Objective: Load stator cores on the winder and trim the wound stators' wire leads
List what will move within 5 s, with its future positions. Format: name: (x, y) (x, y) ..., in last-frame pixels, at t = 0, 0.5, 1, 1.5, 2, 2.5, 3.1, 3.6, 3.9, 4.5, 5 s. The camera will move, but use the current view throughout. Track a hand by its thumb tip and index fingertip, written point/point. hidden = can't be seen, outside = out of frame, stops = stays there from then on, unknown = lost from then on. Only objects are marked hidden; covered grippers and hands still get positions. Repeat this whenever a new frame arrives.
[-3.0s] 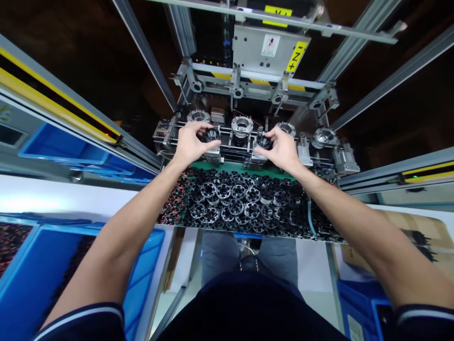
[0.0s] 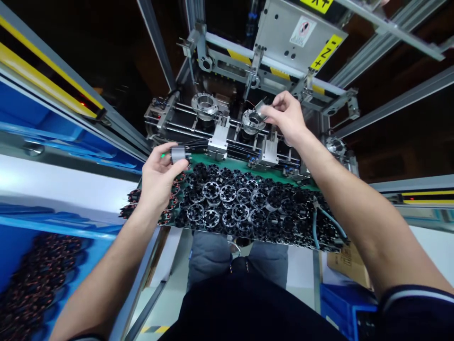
bare steel and black stator core: (179, 154) (171, 152) (166, 159) (173, 164) (205, 84) (209, 91) (209, 93) (208, 98) (205, 101) stops
bare steel and black stator core: (261, 111) (258, 113) (256, 113) (255, 118) stops
bare steel and black stator core: hidden hidden hidden hidden hidden hidden hidden hidden hidden (210, 182) (282, 135)
bare steel and black stator core: hidden hidden hidden hidden hidden hidden hidden hidden hidden (248, 179) (349, 150)
left hand: (190, 161)/(176, 145) (178, 156)/(167, 147) (161, 160)/(172, 155) (162, 164)/(180, 156) (175, 174)/(182, 165) (181, 185)/(193, 178) (180, 185)/(189, 182) (180, 189)/(188, 187) (198, 197)/(205, 182) (215, 196)/(206, 186) (293, 150)/(278, 125)
right hand: (256, 108)/(263, 103) (249, 124)/(253, 107) (248, 130)/(252, 108) (171, 175)/(168, 154) (195, 103)/(199, 81) (207, 106)/(206, 90) (208, 104)/(205, 88) (203, 115)/(206, 94) (198, 139)/(200, 115) (242, 193)/(242, 170) (333, 160)/(342, 146)

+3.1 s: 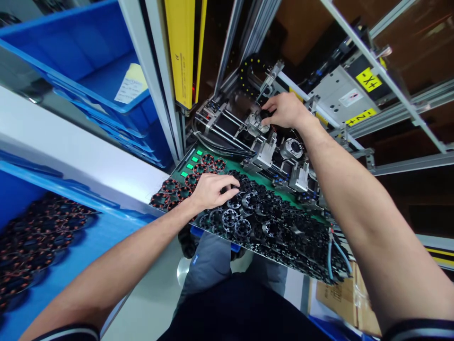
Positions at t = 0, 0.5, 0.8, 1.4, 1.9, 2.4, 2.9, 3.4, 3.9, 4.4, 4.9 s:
bare steel and black stator core: hidden hidden hidden (267, 192) (328, 169) (314, 177) (405, 239) outside (428, 263) (338, 179) (314, 175)
bare steel and black stator core: hidden hidden hidden (315, 209) (383, 201) (360, 205) outside outside outside (397, 212) (351, 200)
left hand: (239, 189)/(238, 187) (240, 192)/(236, 192) (246, 204)/(250, 191) (274, 208)/(260, 196) (339, 186)/(327, 161) (326, 188)/(312, 171) (431, 258)/(389, 235) outside/(446, 294) outside/(421, 252) (350, 198)/(340, 177) (331, 193)/(311, 169)
right hand: (262, 123)/(262, 110) (252, 130)/(259, 113) (256, 152)/(260, 131) (293, 211)/(295, 191) (360, 202)/(365, 191) (340, 205)/(344, 197) outside outside outside/(446, 267) (371, 215)/(377, 201) (337, 199)/(338, 189)

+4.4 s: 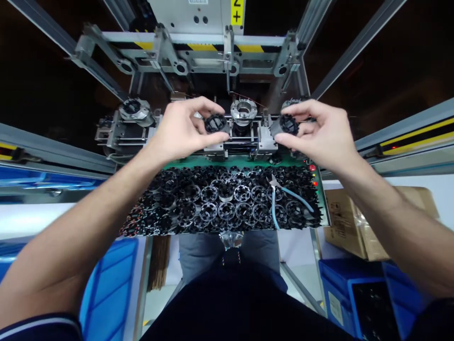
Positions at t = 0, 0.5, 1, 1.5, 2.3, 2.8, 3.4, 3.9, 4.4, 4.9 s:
bare steel and black stator core: (215, 123) (215, 130) (199, 249) (168, 266) (176, 233) (182, 255) (248, 100) (245, 102) (244, 108) (244, 108)
bare steel and black stator core: (288, 124) (271, 133) (313, 104) (302, 102) (295, 109) stops
left hand: (233, 140)/(224, 117) (231, 142)/(219, 122) (204, 270)/(204, 221) (157, 280)/(164, 243) (161, 244)/(176, 227) (177, 250)/(198, 223) (145, 131)/(122, 97) (147, 137)/(122, 95) (142, 138)/(126, 98) (195, 137)/(184, 100)
right hand: (274, 145)/(282, 118) (262, 140)/(267, 124) (294, 116)/(305, 90) (289, 117)/(296, 97) (291, 128)/(290, 101) (185, 284)/(154, 252) (246, 110)/(246, 91) (249, 113)/(243, 98) (250, 138)/(245, 101) (297, 134)/(296, 100)

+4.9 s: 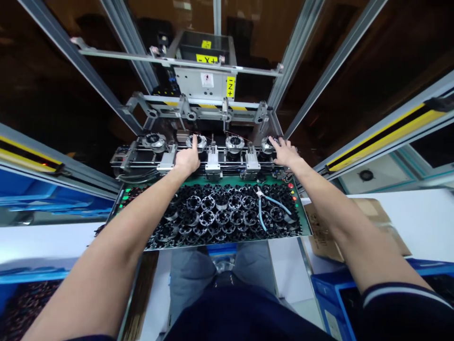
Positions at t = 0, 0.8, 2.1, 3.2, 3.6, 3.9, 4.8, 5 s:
blue-handled wire cutters: (266, 204) (266, 204) (266, 204) (265, 202) (293, 239) (234, 297) (225, 282) (229, 280)
copper-wound stator: hidden hidden (162, 292) (192, 311) (184, 307) (189, 310) (203, 296) (202, 295)
left hand: (198, 160)/(193, 135) (72, 253)/(87, 234) (177, 327)/(195, 309) (199, 318)/(192, 319) (200, 311)/(187, 306) (206, 312)/(193, 310) (207, 304)/(205, 300) (210, 303)/(203, 299)
right hand: (274, 159)/(270, 136) (297, 215)/(300, 198) (301, 213)/(297, 202) (273, 199)/(271, 198) (229, 242)/(232, 229) (222, 298)/(214, 294) (207, 310)/(212, 313) (213, 304)/(214, 306)

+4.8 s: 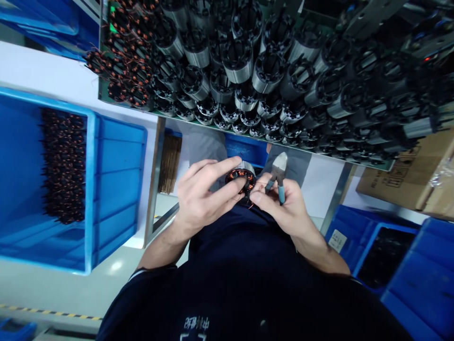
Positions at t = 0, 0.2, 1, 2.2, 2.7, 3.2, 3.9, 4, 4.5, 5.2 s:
blue-handled wire cutters: (278, 175) (288, 174) (327, 184) (261, 179) hidden hidden (245, 179) (245, 184) (260, 194) (318, 180)
copper-wound stator: (240, 180) (240, 179) (239, 170) (201, 172) outside (83, 229) hidden hidden hidden hidden
copper-wound stator: hidden hidden hidden hidden hidden hidden hidden hidden (76, 51) (230, 172)
left hand: (244, 190)/(243, 184) (249, 189)/(243, 183) (240, 171)/(234, 180) (199, 176)/(198, 185) (10, 223)/(12, 225) (95, 230)/(93, 232) (50, 136)/(44, 127) (65, 102)/(64, 83) (96, 57)/(82, 56) (255, 187)/(238, 175)
right hand: (248, 195)/(252, 199) (258, 191)/(256, 194) (286, 193)/(289, 175) (251, 187)/(244, 184) unknown

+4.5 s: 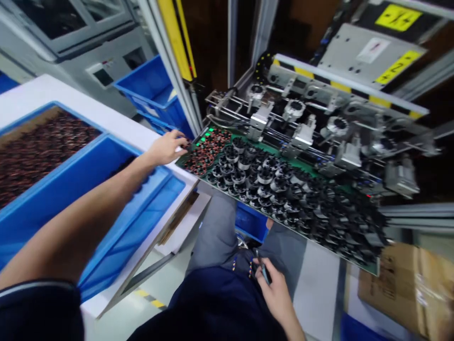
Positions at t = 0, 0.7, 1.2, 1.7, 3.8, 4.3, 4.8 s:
blue-handled wire cutters: (262, 269) (311, 253) (296, 240) (314, 251) (256, 247) (244, 260) (253, 256)
copper-wound stator: (186, 148) (259, 234) (260, 228) (265, 230) (87, 238) hidden hidden
copper-wound stator: hidden hidden hidden hidden hidden (188, 166) (186, 145)
left hand: (194, 153)/(185, 148) (272, 249)/(264, 237) (266, 237)/(264, 230) (269, 238)/(263, 242) (99, 240)/(91, 241) (186, 173)/(191, 166) (189, 155)/(181, 149)
right hand: (256, 267)/(252, 262) (266, 245)/(268, 235) (277, 248)/(276, 254) (294, 259)/(289, 260) (248, 255)/(247, 251) (237, 263)/(236, 261) (244, 260)/(239, 262)

